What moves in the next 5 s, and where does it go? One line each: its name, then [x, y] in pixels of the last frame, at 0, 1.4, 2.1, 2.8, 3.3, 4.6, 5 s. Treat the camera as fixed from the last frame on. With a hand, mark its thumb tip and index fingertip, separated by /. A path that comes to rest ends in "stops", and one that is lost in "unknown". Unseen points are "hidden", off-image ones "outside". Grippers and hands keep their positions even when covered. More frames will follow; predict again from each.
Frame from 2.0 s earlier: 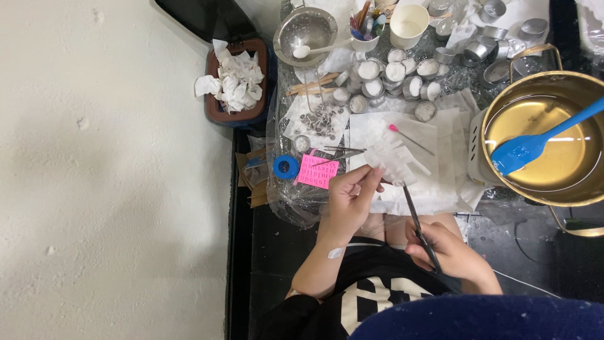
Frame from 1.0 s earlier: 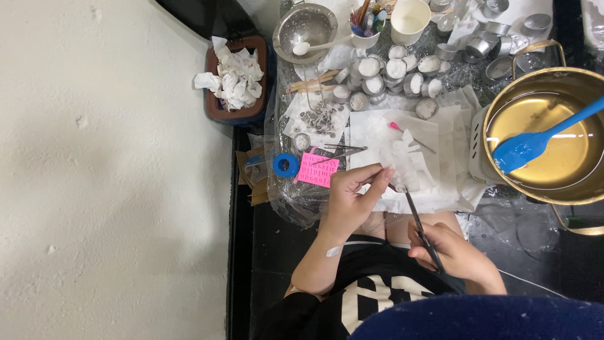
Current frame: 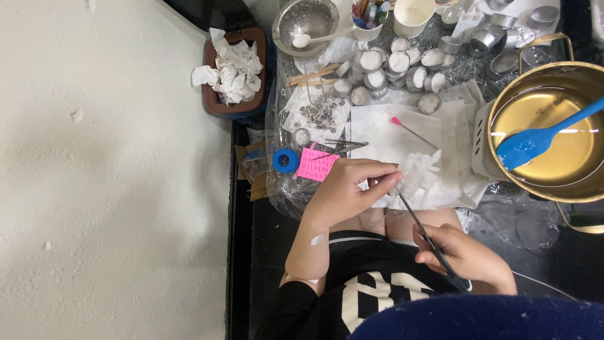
black-handled scissors: [427, 238] [440, 222] [439, 222] [438, 224] [420, 192] [429, 228] [431, 230]
translucent white molded sheet: [417, 174] [456, 173] [448, 186] [408, 189] [408, 189] hidden hidden
left hand: [398, 180]/[399, 171] [421, 190]/[412, 155] [414, 183]/[417, 168] [410, 183]/[424, 171] [391, 152]/[386, 137] [405, 188]/[408, 176] [406, 190]/[412, 179]
right hand: [415, 258]/[428, 252] [429, 243]/[445, 243] [426, 248]/[443, 242] [425, 248]/[441, 243] [414, 207]/[418, 214] [421, 254]/[434, 248] [419, 256]/[433, 248]

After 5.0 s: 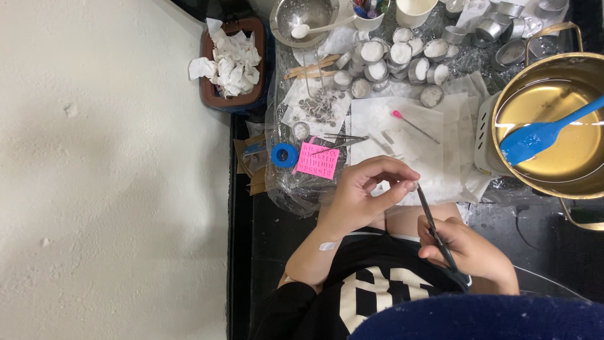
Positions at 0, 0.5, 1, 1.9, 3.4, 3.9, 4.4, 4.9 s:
black-handled scissors: [432, 228] [425, 227] [428, 225] [432, 220] [531, 195] [544, 197] [522, 188] [468, 168]
left hand: [407, 188]/[414, 177] [411, 185]/[413, 172] [410, 185]/[413, 173] [418, 180]/[420, 166] [503, 172]/[521, 159] [474, 189]/[486, 167] [298, 141]/[294, 137] [314, 140]/[308, 130]
right hand: [420, 254]/[435, 246] [406, 250]/[421, 243] [407, 245]/[422, 237] [412, 242]/[427, 235] [546, 218]/[496, 219] [584, 217]/[514, 220] [524, 204]/[485, 196] [443, 173]/[443, 176]

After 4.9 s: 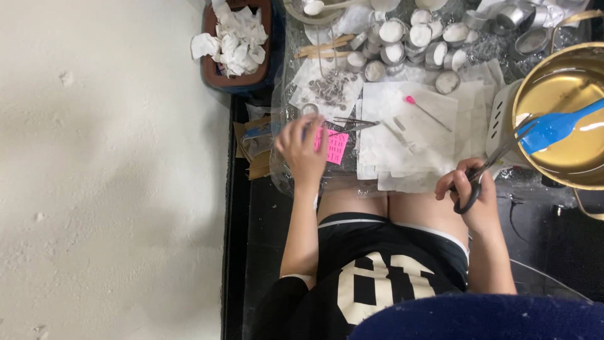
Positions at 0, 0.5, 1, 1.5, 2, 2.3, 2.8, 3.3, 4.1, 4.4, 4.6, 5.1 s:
black-handled scissors: [485, 166] [472, 170] [450, 176] [434, 189] [475, 203] [597, 188] [595, 193] [512, 178] [516, 183] [456, 216] [453, 223] [452, 227]
translucent white molded sheet: hidden [399, 179] [404, 177] [405, 180] [409, 172] [398, 118] [415, 135] [421, 150] [425, 166] [413, 161] [411, 161] [411, 166]
left hand: [326, 129]/[320, 118] [388, 194]/[395, 183] [395, 193]/[398, 187] [399, 194]/[400, 188] [409, 184]/[407, 171] [419, 149]/[417, 114] [424, 149]/[407, 109] [428, 167]/[417, 134] [425, 181]/[417, 143] [416, 177]/[401, 131] [413, 178]/[399, 131] [415, 180]/[408, 138]
right hand: [459, 171]/[458, 173] [439, 180]/[447, 180] [422, 186]/[433, 182] [406, 193]/[431, 189] [440, 195]/[464, 191] [562, 177]/[592, 185] [545, 178]/[581, 184] [445, 179]/[479, 173] [451, 187]/[480, 182] [454, 246]/[441, 233] [445, 249]/[441, 241] [446, 248]/[450, 245]

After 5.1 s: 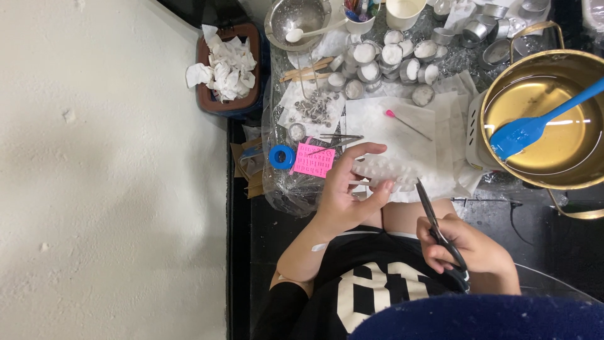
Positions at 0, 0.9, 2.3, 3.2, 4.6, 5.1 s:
black-handled scissors: [436, 229] [447, 239] [444, 214] [451, 218] [448, 214] [454, 222]
translucent white molded sheet: [385, 173] [404, 170] [443, 143] [445, 162] [444, 175] [425, 178]
left hand: [390, 186]/[380, 147] [414, 179]/[429, 159] [416, 167]/[415, 136] [411, 177]/[427, 145] [409, 172]/[414, 157] [404, 184]/[415, 174]
right hand: [430, 250]/[437, 247] [446, 267]/[452, 259] [433, 236]/[444, 234] [442, 238]/[460, 238] [445, 238]/[453, 234] [454, 247]/[459, 242]

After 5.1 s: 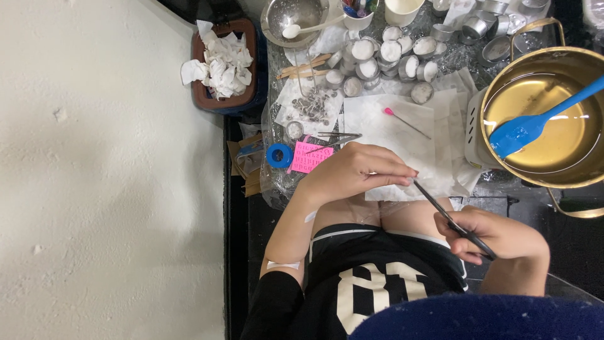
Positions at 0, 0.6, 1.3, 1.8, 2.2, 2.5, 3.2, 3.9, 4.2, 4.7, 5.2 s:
black-handled scissors: [452, 221] [454, 224] [443, 200] [428, 187] [413, 180] [412, 178] [433, 168] [430, 159] [443, 153] [418, 146] [430, 148]
left hand: [403, 184]/[414, 173] [404, 190]/[412, 181] [406, 156]/[410, 145] [399, 141]/[401, 135] [395, 135]/[391, 130] [382, 134]/[380, 130] [305, 130]/[304, 125] [346, 146]/[344, 139] [397, 156]/[396, 142] [389, 165]/[392, 154] [383, 143]/[382, 136]
right hand: [452, 246]/[457, 240] [462, 252]/[460, 246] [437, 221]/[450, 221] [419, 206]/[430, 208] [400, 196]/[408, 201] [402, 189]/[405, 195] [409, 176]/[418, 176] [417, 163]/[433, 160] [432, 161]/[443, 160] [407, 152]/[427, 138] [424, 149]/[434, 153]

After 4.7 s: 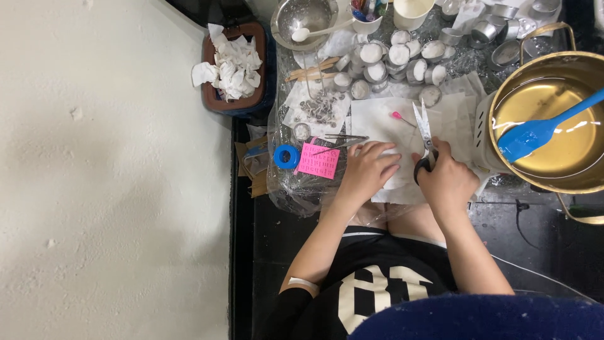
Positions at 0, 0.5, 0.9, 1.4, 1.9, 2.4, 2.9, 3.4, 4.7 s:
black-handled scissors: [427, 149] [438, 152] [443, 151] [448, 151] [447, 152] [448, 159] [449, 166] [447, 162] [458, 168]
left hand: [397, 168]/[400, 158] [391, 146]/[390, 139] [544, 122]/[547, 113] [374, 139]/[376, 133] [381, 177]/[379, 176] [533, 127]/[521, 117] [494, 117]/[487, 113] [464, 127]/[460, 115] [410, 167]/[411, 140]
right hand: [415, 156]/[436, 141] [433, 153]/[442, 157] [430, 164]/[439, 168] [433, 153]/[438, 155] [431, 154]/[439, 157] [427, 161]/[434, 160] [433, 158]/[438, 156] [423, 166]/[422, 167] [427, 177]/[429, 179]

